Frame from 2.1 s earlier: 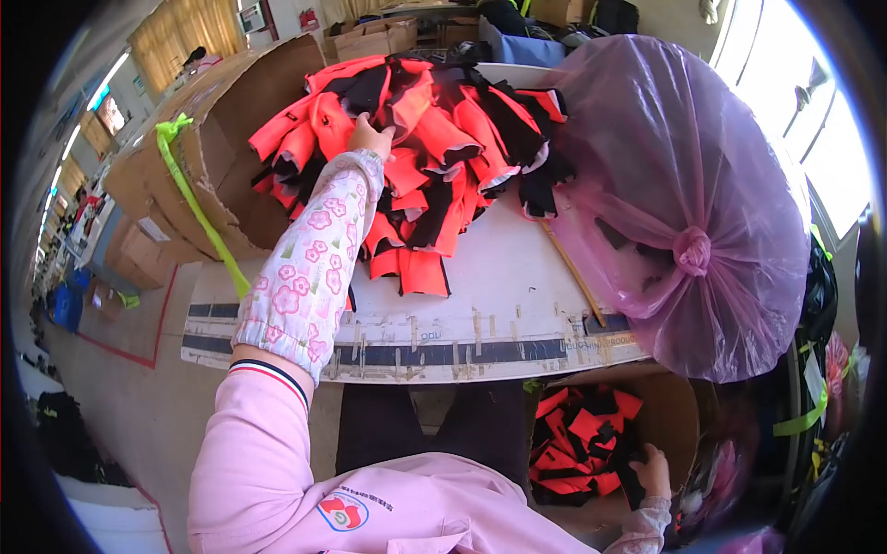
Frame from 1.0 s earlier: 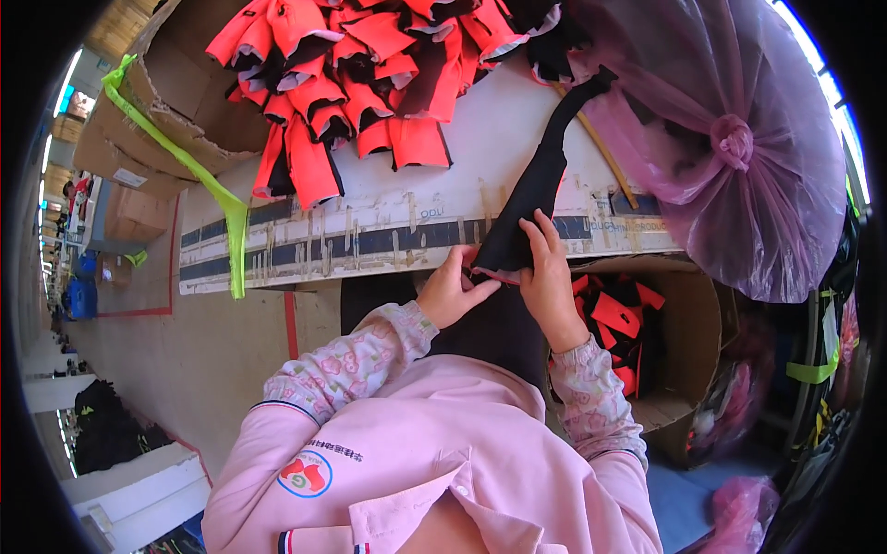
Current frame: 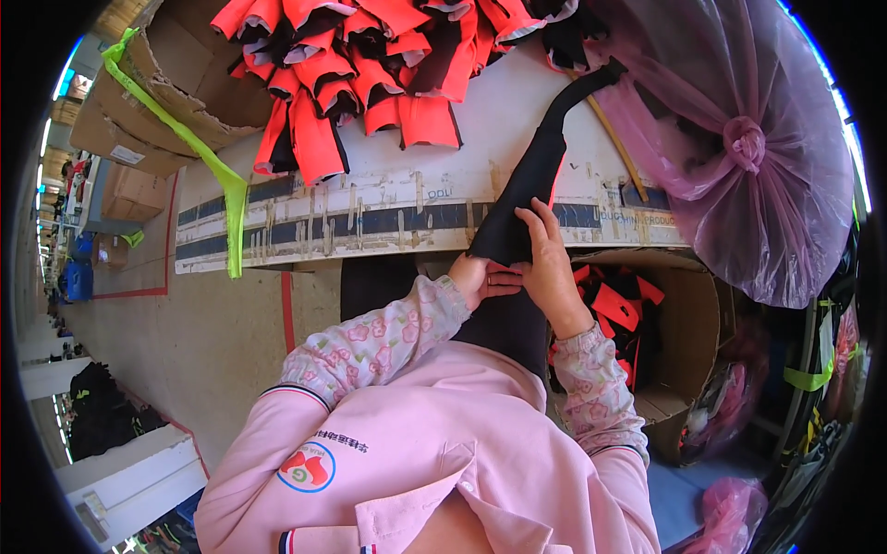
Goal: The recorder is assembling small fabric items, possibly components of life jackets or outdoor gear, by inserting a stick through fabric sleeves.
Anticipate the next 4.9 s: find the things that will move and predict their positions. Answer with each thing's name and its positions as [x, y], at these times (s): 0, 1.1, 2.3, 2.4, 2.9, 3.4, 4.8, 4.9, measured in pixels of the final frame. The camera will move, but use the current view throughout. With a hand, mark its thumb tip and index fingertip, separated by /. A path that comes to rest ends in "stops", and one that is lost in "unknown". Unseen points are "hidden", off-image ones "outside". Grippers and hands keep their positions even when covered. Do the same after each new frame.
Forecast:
wooden stick: [617, 143] [617, 143] [611, 135] [611, 133] [615, 230] [549, 340] [545, 294] [543, 304]
left hand: [498, 243]/[514, 250] [506, 244]/[520, 245] [515, 256]/[535, 262] [515, 256]/[535, 262] [522, 251]/[541, 258] [523, 251]/[539, 254] [530, 263]/[539, 273] [528, 262]/[537, 272]
right hand: [533, 264]/[524, 213] [515, 248]/[531, 195] [632, 185]/[639, 175] [636, 186]/[639, 177] [637, 318]/[639, 321] [579, 421]/[566, 416] [558, 328]/[551, 346] [558, 352]/[554, 368]

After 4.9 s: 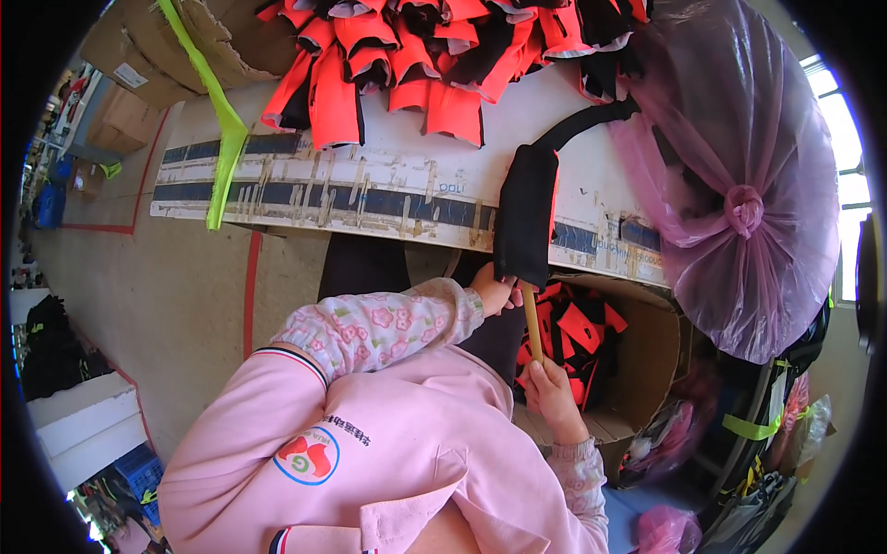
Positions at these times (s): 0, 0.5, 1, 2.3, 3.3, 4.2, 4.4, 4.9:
orange and black fabric pouch with strap: [527, 212] [525, 214] [541, 221] [512, 158] [507, 167] [508, 164] [507, 161] [521, 164]
wooden stick: [531, 316] [532, 303] [537, 301] [637, 243] [614, 184] stops
gray foam insert: hidden hidden hidden [685, 156] [661, 149] [688, 161] [646, 182] [544, 303]
left hand: [518, 272]/[524, 283] [512, 271]/[522, 278] [518, 274]/[526, 279] [506, 212]/[516, 226] [498, 225]/[505, 235] [499, 223]/[507, 230] [504, 214]/[513, 225] [516, 222]/[523, 221]
right hand: [535, 363]/[528, 379] [528, 322]/[516, 338] [529, 314]/[514, 325] [637, 325]/[641, 327] [667, 150]/[664, 150] [691, 172]/[689, 172] [651, 246]/[649, 234] [573, 348]/[568, 322]

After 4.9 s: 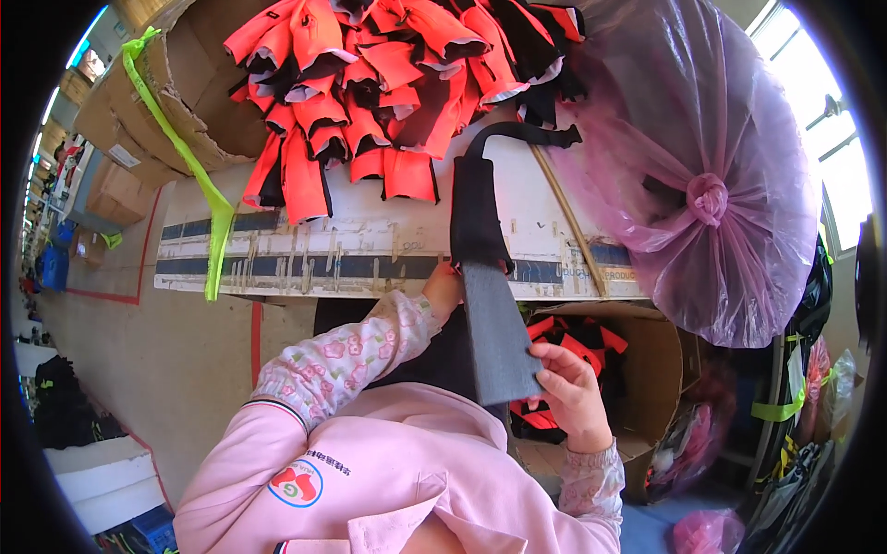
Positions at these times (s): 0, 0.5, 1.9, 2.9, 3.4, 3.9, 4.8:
orange and black fabric pouch with strap: [475, 211] [490, 232] [490, 243] [494, 241] [482, 248] [476, 242] [487, 232]
gray foam insert: [498, 337] [484, 298] hidden hidden hidden hidden hidden
left hand: [479, 266]/[486, 264] [467, 287]/[483, 283] [499, 296]/[507, 293] [493, 301]/[502, 307] [495, 300]/[503, 306] [473, 303]/[473, 294] [462, 308]/[468, 311]
right hand: [542, 374]/[535, 350] [483, 341]/[485, 300] [491, 314]/[493, 302] [476, 307]/[481, 307] [490, 317]/[481, 300] [476, 311]/[468, 282] [442, 302]/[453, 259]

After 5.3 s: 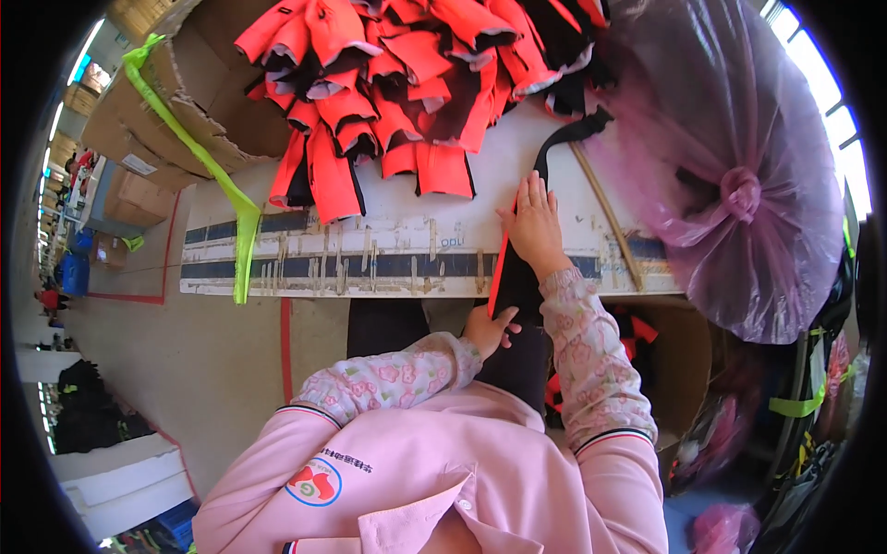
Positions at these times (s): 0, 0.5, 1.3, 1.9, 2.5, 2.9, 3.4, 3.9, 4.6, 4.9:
orange and black fabric pouch with strap: [517, 266] [524, 249] [611, 250] [591, 257] [631, 277] [728, 417] hidden hidden hidden hidden
orange and black fabric pouch with strap: [337, 28] [337, 28] [337, 28] [337, 28] [337, 28] [327, 23] [349, 26] [527, 251] [507, 248] [499, 249]
left hand: [515, 309]/[516, 313] [518, 307]/[518, 322] [551, 191]/[584, 200] [566, 211]/[582, 217] [587, 295]/[600, 256] [368, 74]/[330, 64] [357, 69]/[368, 59] [524, 320]/[520, 301] [478, 297]/[471, 293] [483, 298]/[486, 295]
right hand: [505, 211]/[530, 179] [523, 335]/[524, 301] [616, 323]/[627, 300] [581, 313]/[588, 295] [633, 314]/[640, 287] [747, 396]/[756, 378] [679, 346]/[684, 328] [534, 318]/[546, 269] [530, 309]/[529, 263] [526, 312]/[520, 264]

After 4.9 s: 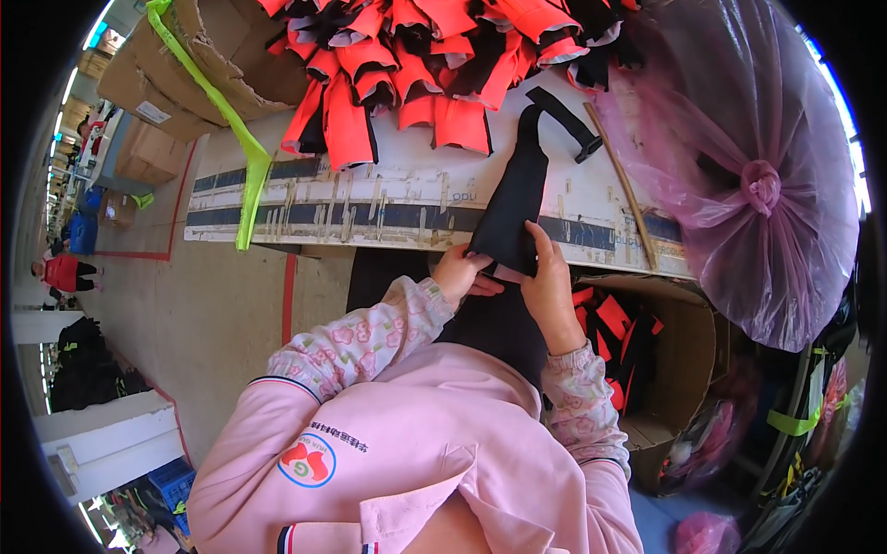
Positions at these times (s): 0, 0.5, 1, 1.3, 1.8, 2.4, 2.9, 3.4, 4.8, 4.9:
wooden stick: [622, 184] [622, 184] [622, 184] [622, 184] [622, 184] [622, 184] [632, 194] [546, 333] [535, 304] [517, 281]
left hand: [492, 257]/[496, 256] [494, 262]/[510, 267] [501, 257]/[513, 261] [504, 256]/[519, 258] [506, 270]/[520, 262] [508, 261]/[522, 262] [513, 260]/[529, 269] [514, 270]/[522, 269] [527, 284]/[529, 281] [528, 278]/[528, 273]
right hand: [536, 276]/[534, 225] [518, 278]/[527, 228] [524, 284]/[528, 229] [517, 260]/[542, 207] [488, 219]/[515, 172] [577, 203]/[586, 181] [643, 266]/[641, 270] [577, 408]/[570, 417] [529, 307]/[525, 322] [519, 293]/[508, 309]

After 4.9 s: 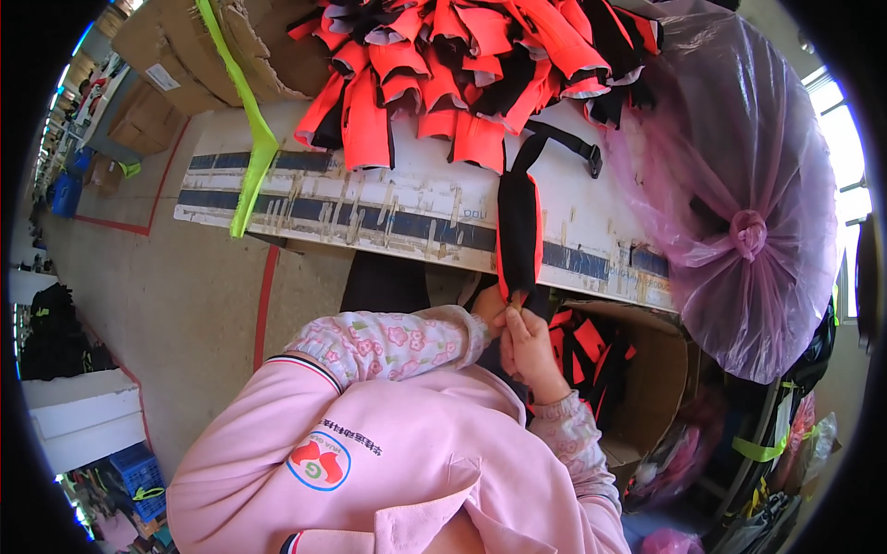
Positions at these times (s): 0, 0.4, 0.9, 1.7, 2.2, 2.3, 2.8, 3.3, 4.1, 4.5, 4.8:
orange and black fabric pouch with strap: [520, 231] [523, 245] [518, 240] [529, 245] [536, 244] [533, 247] [531, 244] [533, 253] [525, 254] [530, 249] [511, 196]
wooden stick: [517, 302] [535, 333] [544, 324] [545, 351] [541, 313] [546, 334] [538, 358] [534, 322] [535, 328] [534, 324] [620, 309]
left hand: [522, 300]/[521, 294] [517, 315]/[524, 305] [512, 309]/[519, 309] [515, 296]/[524, 308] [523, 292]/[526, 304] [520, 296]/[522, 311] [514, 299]/[518, 302] [517, 312]/[521, 311] [517, 311]/[522, 321] [522, 304]/[529, 310] [511, 254]/[524, 260]
right hand: [517, 314]/[505, 328] [540, 347]/[527, 362] [542, 340]/[540, 355] [539, 390]/[523, 405] [534, 321]/[518, 335] [536, 349]/[524, 364] [535, 404]/[527, 420] [537, 330]/[526, 348] [545, 339]/[534, 361] [541, 334]/[526, 350] [615, 387]/[601, 390]

